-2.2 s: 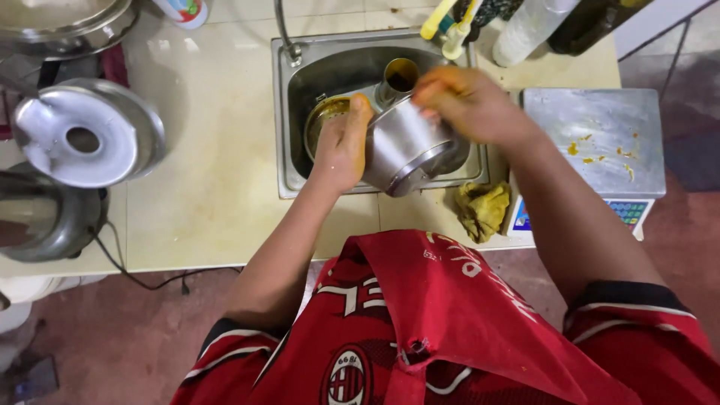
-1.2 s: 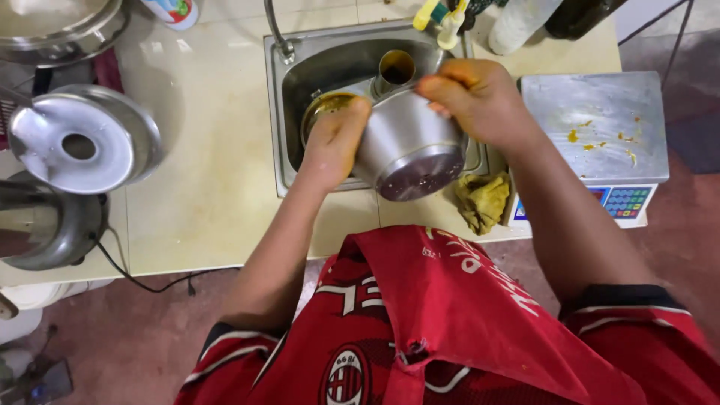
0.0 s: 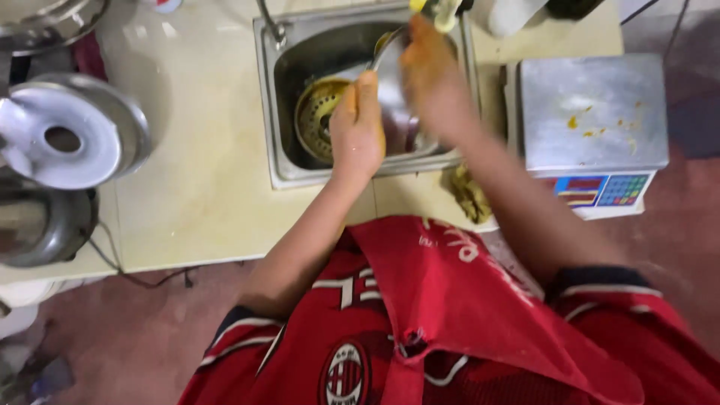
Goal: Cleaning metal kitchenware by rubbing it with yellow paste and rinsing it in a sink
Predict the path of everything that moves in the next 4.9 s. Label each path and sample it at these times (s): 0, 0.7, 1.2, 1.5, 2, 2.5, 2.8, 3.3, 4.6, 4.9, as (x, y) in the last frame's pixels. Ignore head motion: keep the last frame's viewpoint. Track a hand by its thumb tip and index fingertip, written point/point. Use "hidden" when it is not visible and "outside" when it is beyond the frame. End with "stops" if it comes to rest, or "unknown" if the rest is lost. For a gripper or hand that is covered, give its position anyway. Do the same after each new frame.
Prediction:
steel conical juicer basket: (403, 96) (336, 79) (334, 76) (326, 80) (352, 59) (372, 51) (378, 37) (418, 52) (381, 33) (382, 33)
small pink scrubbing rag: hidden hidden hidden (399, 142) (433, 165) stops
left hand: (365, 78)/(374, 110) (295, 91)/(307, 84) (298, 57)/(301, 85) (285, 48)/(304, 62) (324, 45)/(339, 69) (333, 31)/(349, 51) outside/(348, 19) (409, 20)/outside (328, 30)/(354, 35) (349, 3)/(381, 34)
right hand: (400, 53)/(401, 32) (362, 96)/(376, 58) (355, 50)/(355, 21) (392, 136)/(385, 134) outside outside outside/(426, 15) (448, 23)/(441, 42) (425, 3)/outside outside

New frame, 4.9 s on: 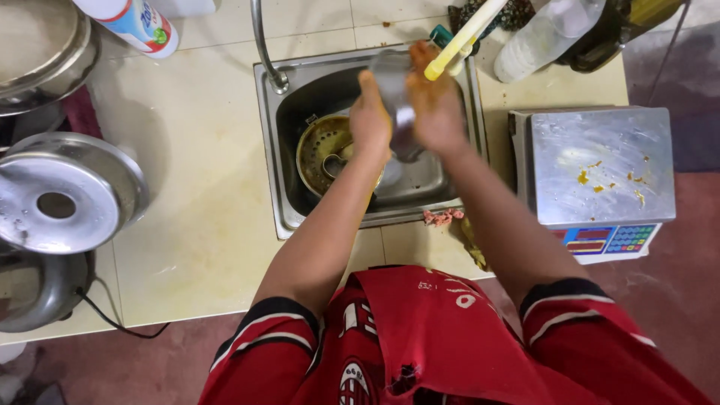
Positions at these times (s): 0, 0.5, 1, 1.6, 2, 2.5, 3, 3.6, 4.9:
steel conical juicer basket: (397, 101) (397, 97) (415, 121) (396, 98) (410, 112) (438, 124) (433, 116) (413, 113) (393, 94)
left hand: (364, 73)/(395, 98) (358, 71)/(390, 94) (388, 76)/(410, 97) (342, 116)/(367, 103) (372, 88)/(361, 94) (439, 68)/(414, 63) (431, 70)/(387, 49) (379, 69)/(387, 100) (344, 115)/(363, 101)
right hand: (412, 70)/(414, 45) (407, 86)/(414, 49) (414, 75)/(410, 60) (444, 87)/(448, 67) (457, 92)/(457, 101) (473, 109)/(475, 107) (463, 95)/(457, 96) (459, 66)/(452, 71) (447, 93)/(460, 73)

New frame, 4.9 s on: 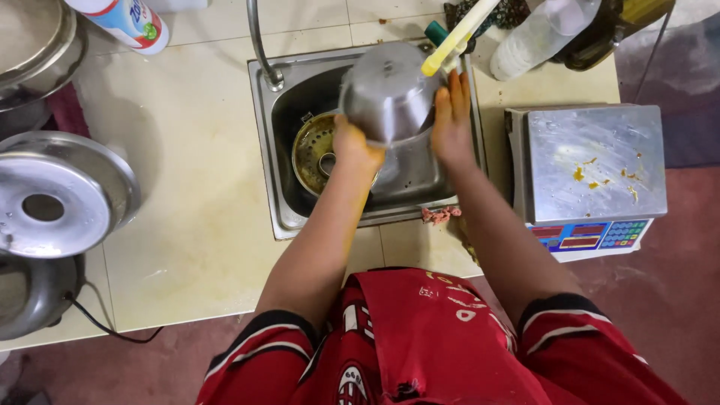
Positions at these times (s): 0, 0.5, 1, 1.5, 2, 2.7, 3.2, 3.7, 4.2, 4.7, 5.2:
steel conical juicer basket: (390, 92) (384, 120) (418, 99) (390, 114) (455, 117) (455, 98) (449, 86) (385, 60) (423, 137) (442, 130) (413, 119)
left hand: (341, 113)/(359, 100) (329, 127)/(358, 114) (381, 135)/(372, 80) (343, 124)/(349, 125) (456, 72)/(431, 74) (419, 77)/(392, 75) (404, 80)/(416, 51) (366, 56)/(349, 11) (396, 100)/(388, 113) (436, 71)/(427, 75) (395, 72)/(389, 108)
right hand: (445, 91)/(457, 72) (437, 73)/(422, 80) (488, 76)/(478, 58) (482, 89)/(443, 97) (479, 136)/(489, 117) (485, 119)/(490, 105) (479, 98)/(484, 92) (410, 77)/(400, 80) (466, 125)/(444, 132) (432, 176)/(464, 113) (432, 74)/(424, 63)

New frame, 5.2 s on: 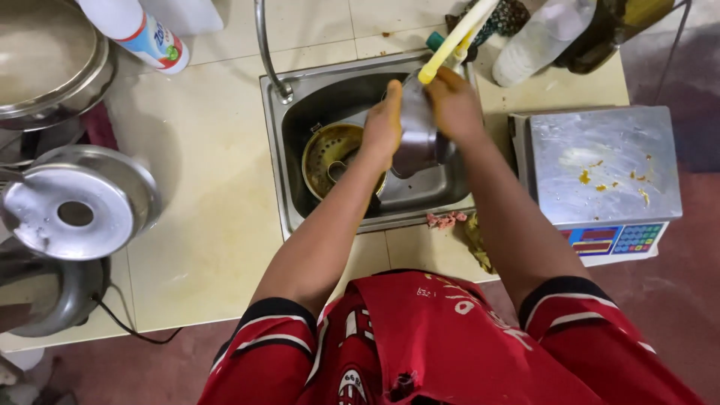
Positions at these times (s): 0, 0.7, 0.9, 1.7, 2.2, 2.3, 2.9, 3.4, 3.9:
steel conical juicer basket: (414, 126) (380, 114) (388, 136) (379, 114) (443, 151) (443, 139) (431, 131) (423, 136) (422, 132)
left hand: (394, 82)/(390, 116) (334, 135)/(349, 121) (343, 137)/(365, 132) (340, 129)/(344, 127) (413, 106)/(404, 120) (426, 89)/(412, 97) (404, 107)/(407, 97) (409, 56)/(396, 76) (424, 91)/(420, 93)
right hand: (432, 82)/(425, 72) (430, 70)/(418, 85) (426, 82)/(411, 82) (467, 96)/(446, 98) (480, 138)/(461, 147) (475, 140)/(471, 114) (457, 153)/(464, 97) (432, 159)/(456, 104) (405, 177)/(430, 132)

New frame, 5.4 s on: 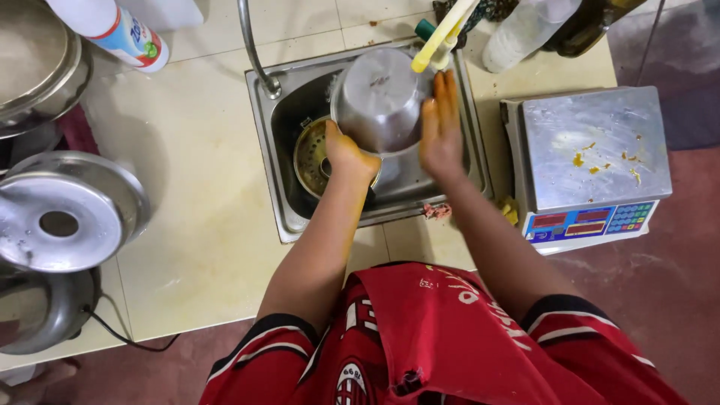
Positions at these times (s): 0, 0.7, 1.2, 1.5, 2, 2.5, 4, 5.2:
steel conical juicer basket: (380, 101) (381, 115) (370, 87) (385, 133) (446, 121) (445, 100) (425, 127) (400, 114)
left hand: (331, 119)/(351, 104) (348, 130)/(363, 143) (346, 107)/(331, 98) (343, 138)/(352, 140) (426, 73)/(414, 86) (419, 124)/(407, 122) (396, 73)/(389, 99) (374, 76)/(388, 98)
right hand: (430, 103)/(440, 75) (416, 73)/(425, 66) (437, 82)/(421, 91) (450, 79)/(412, 98) (472, 108)/(485, 111) (469, 132)/(480, 114) (448, 158)/(462, 111) (436, 93)/(435, 83)

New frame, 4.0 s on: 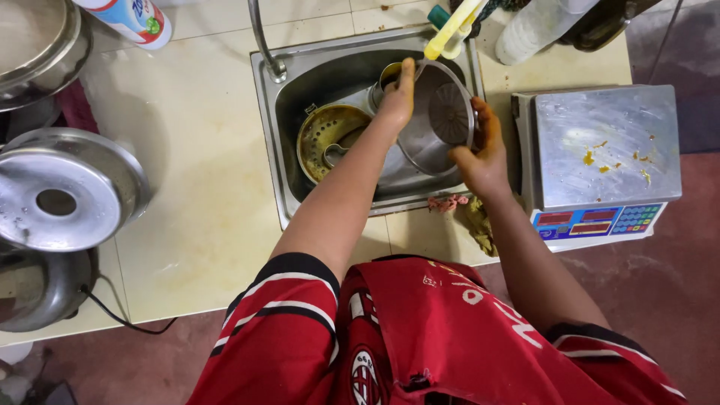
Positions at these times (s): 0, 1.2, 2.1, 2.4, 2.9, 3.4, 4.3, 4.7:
steel conical juicer basket: (434, 117) (409, 103) (405, 105) (410, 105) (404, 94) (406, 96) (375, 98) (403, 98)
left hand: (408, 59)/(398, 87) (384, 61)/(398, 85) (373, 65)/(386, 94) (375, 63)/(387, 87) (363, 66)/(388, 83) (367, 65)/(388, 88) (332, 108)/(350, 97) (370, 121)/(373, 120)
right hand: (457, 150)/(473, 102) (447, 82)/(447, 72) (431, 82)/(439, 73) (450, 71)/(444, 74) (433, 60)/(427, 55) (445, 58)/(447, 46) (428, 52)/(423, 76) (460, 30)/(437, 22)

